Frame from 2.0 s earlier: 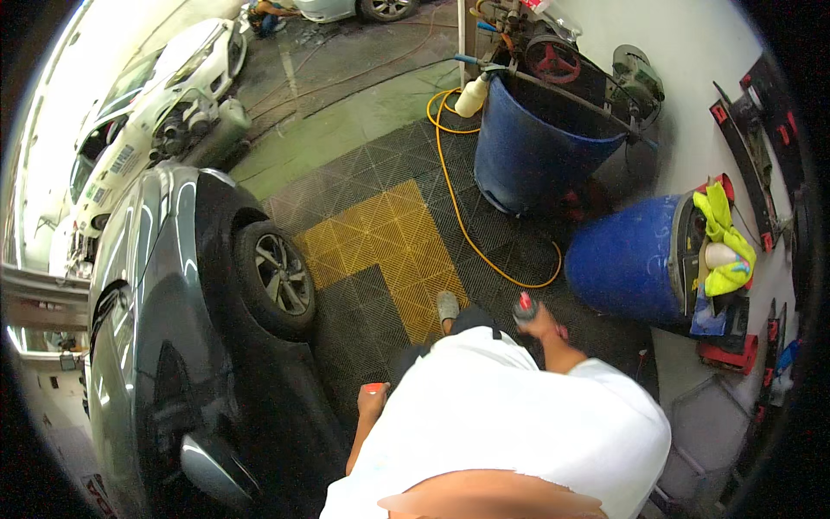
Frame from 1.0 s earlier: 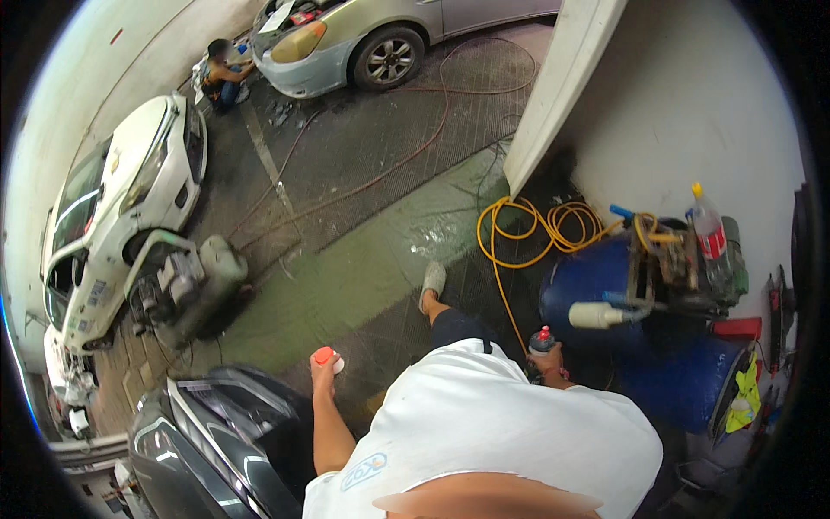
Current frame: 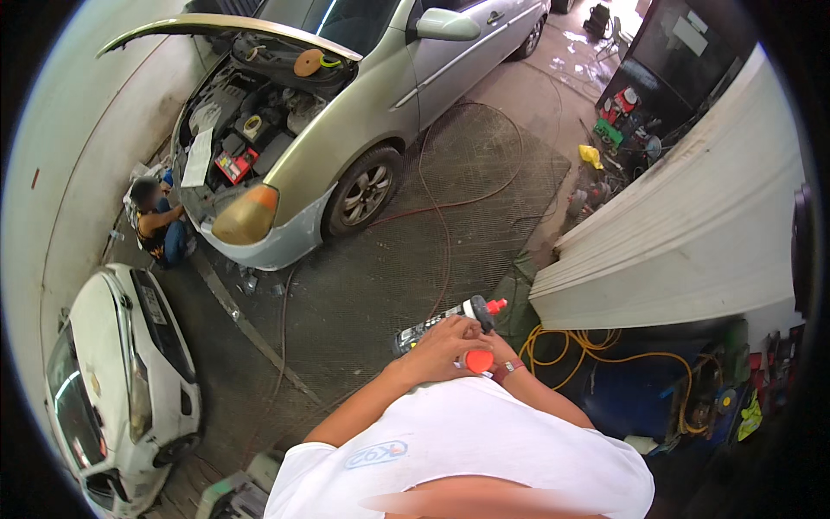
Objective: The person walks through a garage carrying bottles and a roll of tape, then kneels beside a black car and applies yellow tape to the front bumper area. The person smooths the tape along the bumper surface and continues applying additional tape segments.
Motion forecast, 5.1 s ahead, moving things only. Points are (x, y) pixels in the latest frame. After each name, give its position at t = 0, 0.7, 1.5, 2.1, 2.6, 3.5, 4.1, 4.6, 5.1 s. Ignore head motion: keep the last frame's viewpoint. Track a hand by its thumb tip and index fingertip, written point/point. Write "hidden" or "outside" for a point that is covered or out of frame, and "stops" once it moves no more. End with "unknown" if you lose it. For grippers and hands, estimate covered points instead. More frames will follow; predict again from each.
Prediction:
dark polish bottle with red nozzle: (444, 326) (426, 137) (471, 65) (535, 60) (577, 63) (612, 74) (616, 81) (599, 48) (590, 36)
small white bottle with orange cap: (479, 361) (447, 160) (479, 77) (539, 69) (572, 65) (605, 74) (615, 85) (600, 52) (592, 39)
yellow tape roll: (329, 62) (329, 62) hidden hidden (524, 56) (529, 50) (529, 53) (524, 41) (527, 33)
left hand: (475, 376)/(491, 348) (307, 91)/(302, 92) (418, 101)/(415, 103) (462, 92)/(457, 94) (519, 62)/(513, 66) (528, 65)/(523, 66) (527, 68)/(523, 68) (526, 53)/(524, 54) (525, 44)/(524, 45)
right hand: (464, 332)/(462, 320) (430, 137)/(430, 135) (472, 60)/(474, 65) (536, 55)/(535, 61) (576, 60)/(577, 67) (612, 70)/(617, 80) (618, 81)/(618, 85) (602, 48)/(604, 52) (593, 35)/(594, 39)

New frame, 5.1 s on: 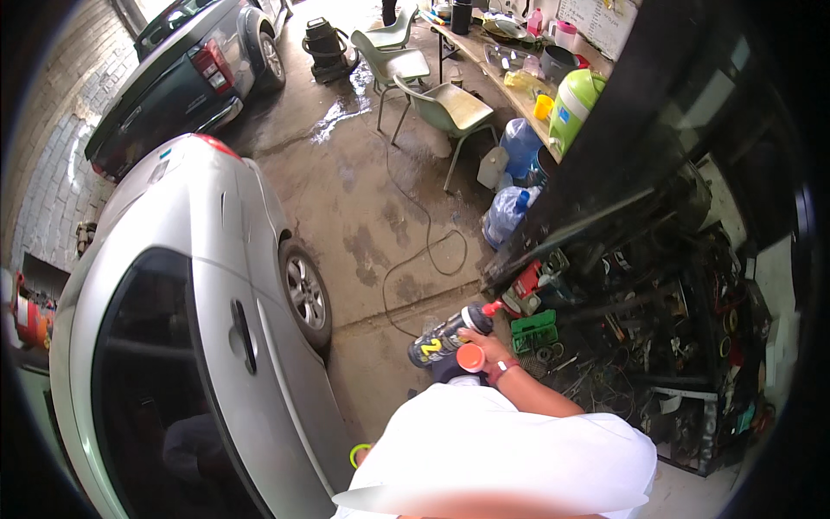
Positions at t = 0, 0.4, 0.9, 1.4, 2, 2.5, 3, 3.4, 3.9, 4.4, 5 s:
dark polish bottle with red nozzle: (451, 333) (359, 182) (344, 142) (315, 102) (325, 52) (331, 39) (341, 38) (344, 33) (344, 31) (339, 44) (334, 62)
small white bottle with orange cap: (471, 357) (385, 204) (350, 160) (311, 105) (272, 89) (283, 55) (288, 75) (271, 98) (289, 76) (282, 87) (289, 88)
yellow tape roll: (363, 455) (328, 382) (292, 137) (294, 94) (261, 91) (274, 54) (278, 75) (262, 99) (279, 75) (274, 84) (282, 84)
left hand: (368, 439)/(368, 439) (332, 362)/(332, 359) (314, 145)/(314, 125) (310, 97)/(312, 90) (278, 88)/(270, 88) (283, 57)/(283, 52) (290, 74)/(287, 73) (284, 93)/(279, 94) (294, 74)/(290, 76) (285, 86)/(284, 86) (292, 88)/(290, 87)
right hand: (459, 331)/(461, 323) (371, 178)/(371, 177) (349, 137)/(354, 139) (317, 99)/(322, 101) (329, 42)/(334, 45) (335, 31)/(345, 34) (348, 28)/(357, 33) (352, 23)/(358, 30) (350, 24)/(358, 29) (345, 38)/(352, 45) (340, 57)/(349, 63)

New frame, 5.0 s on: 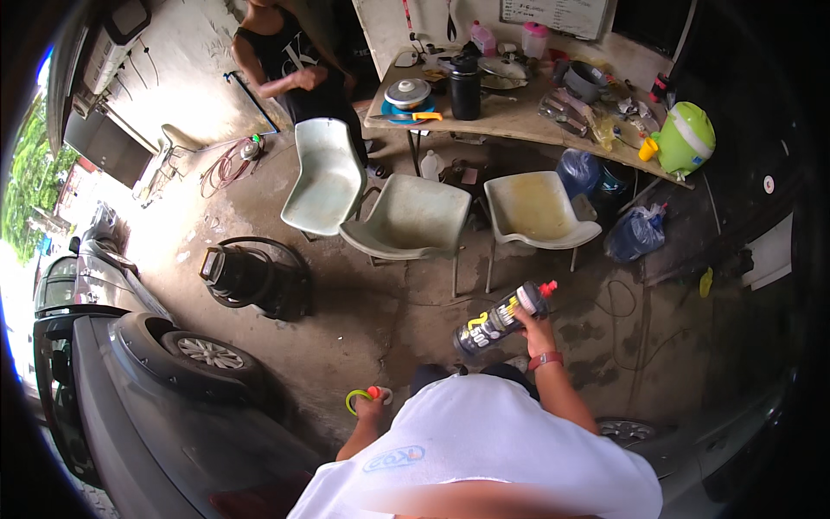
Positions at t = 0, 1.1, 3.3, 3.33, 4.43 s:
dark polish bottle with red nozzle: (501, 320) (665, 383) hidden hidden hidden
small white bottle with orange cap: (379, 394) (557, 304) (764, 305) (764, 306) (788, 297)
yellow tape roll: (361, 402) (550, 287) (766, 294) (766, 296) (788, 289)
left hand: (389, 392)/(370, 392) (565, 311)/(552, 282) (765, 308)/(764, 298) (765, 309)/(764, 299) (789, 302)/(786, 294)
right hand: (517, 308)/(520, 300) (678, 387)/(673, 389) unknown

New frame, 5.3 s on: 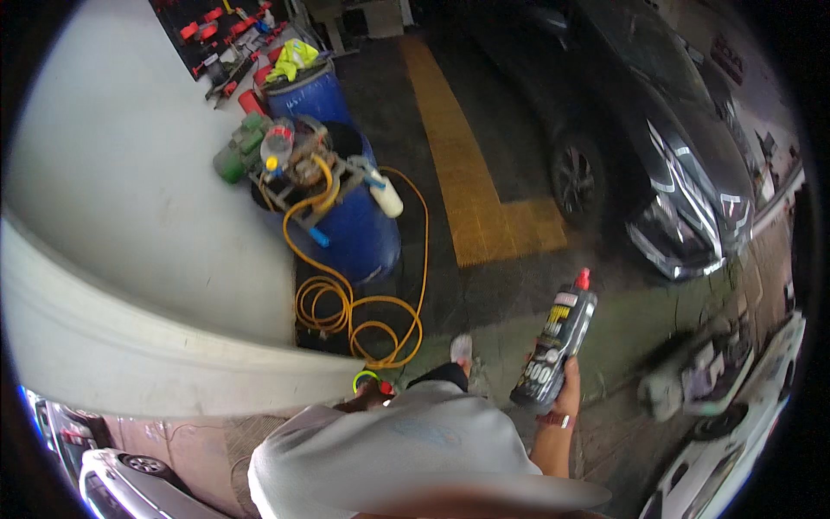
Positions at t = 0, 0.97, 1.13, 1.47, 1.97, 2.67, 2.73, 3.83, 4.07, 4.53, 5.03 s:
dark polish bottle with red nozzle: (555, 348) (528, 126) (489, 120) (435, 123) (426, 169) (435, 134) (438, 135) (484, 141) (501, 148) (506, 147) (512, 140)
small white bottle with orange cap: (388, 388) (435, 258) (435, 211) (428, 141) (402, 149) (398, 144) (399, 146) (439, 148) (453, 154) (458, 151) (464, 151)
yellow tape roll: (367, 383) (417, 264) (419, 220) (411, 147) (388, 160) (398, 152) (400, 153) (445, 159) (460, 166) (464, 162) (475, 162)
black bottle with white label: hidden (223, 60) (223, 60) (223, 60) (223, 60) (212, 61) (208, 64) (302, 57) (321, 64) (358, 60) (370, 81)
left hand: (390, 393)/(376, 385) (442, 250)/(425, 267) (441, 209)/(431, 213) (433, 146)/(423, 145) (408, 148)/(393, 155) (398, 136)/(394, 157) (404, 137)/(399, 155) (443, 139)/(436, 158) (459, 147)/(452, 164) (462, 144)/(454, 160) (467, 143)/(463, 161)
right hand: (582, 356)/(558, 333) (531, 128)/(526, 124) (498, 132)/(484, 121) (456, 122)/(431, 127) (348, 66)/(338, 71) (203, 76)/(208, 64) (200, 81)/(205, 67) (300, 81)/(285, 64) (321, 86)/(303, 74) (361, 80)/(339, 80) (384, 100)/(354, 99)

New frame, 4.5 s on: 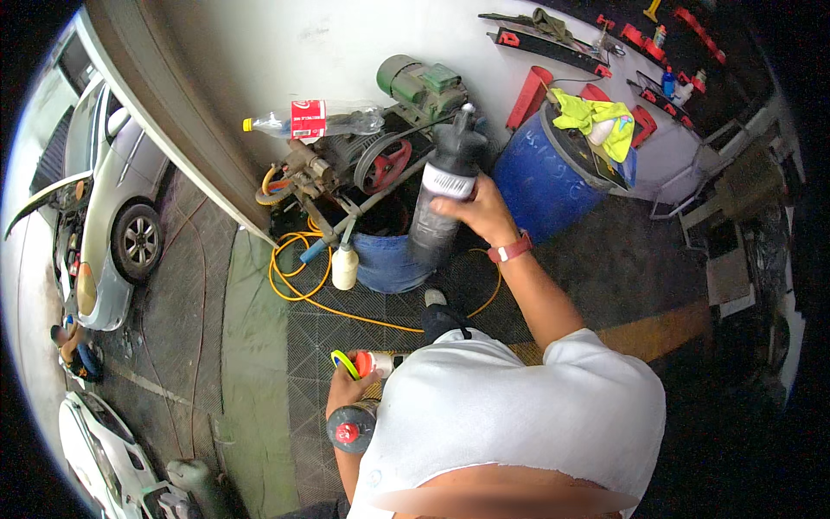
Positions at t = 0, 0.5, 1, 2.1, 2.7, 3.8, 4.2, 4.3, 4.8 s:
dark polish bottle with red nozzle: (351, 427) (361, 440) (358, 438) (368, 437) (274, 404) (132, 292) (127, 243) (128, 232) (130, 190)
small white bottle with orange cap: (372, 365) (367, 373) (362, 373) (345, 380) (243, 360) (144, 261) (140, 216) (140, 206) (143, 169)
yellow tape roll: (345, 366) (340, 379) (336, 379) (330, 395) (235, 378) (134, 266) (131, 219) (132, 209) (137, 170)
black bottle with white label: (445, 195) (388, 224) (372, 244) (290, 263) (172, 251) (134, 163) (141, 134) (142, 134) (149, 113)
left hand: (379, 373)/(363, 357) (375, 380)/(356, 367) (370, 380)/(351, 366) (348, 381)/(331, 380) (246, 357)/(237, 360) (144, 261)/(143, 261) (140, 216)/(140, 215) (140, 206)/(141, 206) (142, 170)/(144, 169)
right hand: (430, 212)/(437, 173) (388, 255)/(390, 205) (378, 270)/(373, 224) (289, 272)/(282, 258) (175, 257)/(174, 244) (138, 167)/(144, 161) (145, 139)/(153, 134) (148, 137)/(155, 132) (154, 117)/(164, 113)

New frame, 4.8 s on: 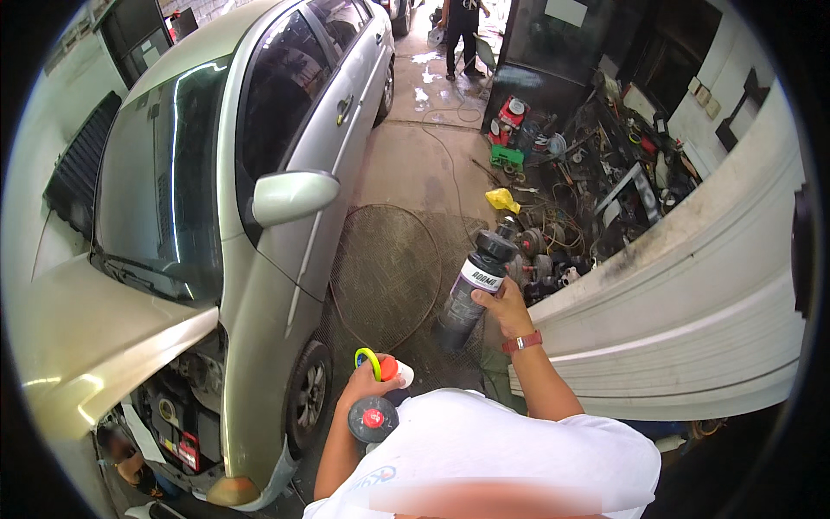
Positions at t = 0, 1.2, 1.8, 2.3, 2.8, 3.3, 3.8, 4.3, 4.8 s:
dark polish bottle with red nozzle: (373, 419) (388, 199) (381, 106) (381, 92) (405, 65) (406, 45) (396, 34) (406, 24) (400, 13)
small white bottle with orange cap: (396, 372) (411, 180) (394, 97) (404, 91) (421, 64) (421, 45) (413, 38) (416, 25) (409, 14)
yellow tape roll: (368, 363) (392, 173) (386, 95) (394, 86) (412, 60) (414, 42) (406, 35) (409, 23) (404, 13)
black bottle with white label: (475, 287) (469, 123) (411, 65) (450, 63) (453, 28) (452, 19) (448, 15) (434, 6) (431, 1)
left hand: (403, 381)/(389, 363) (415, 181)/(410, 179) (403, 97)/(405, 100) (408, 88)/(404, 93) (424, 62)/(419, 66) (422, 44)/(420, 46) (415, 37)/(412, 40) (417, 23)/(414, 26) (411, 13)/(409, 16)
right hand: (475, 290)/(478, 272) (462, 124)/(472, 119) (408, 70)/(413, 64) (443, 63)/(454, 63) (448, 28)/(454, 28) (446, 19)/(454, 19) (443, 14)/(450, 16) (431, 6)/(435, 6) (427, 1)/(433, 1)

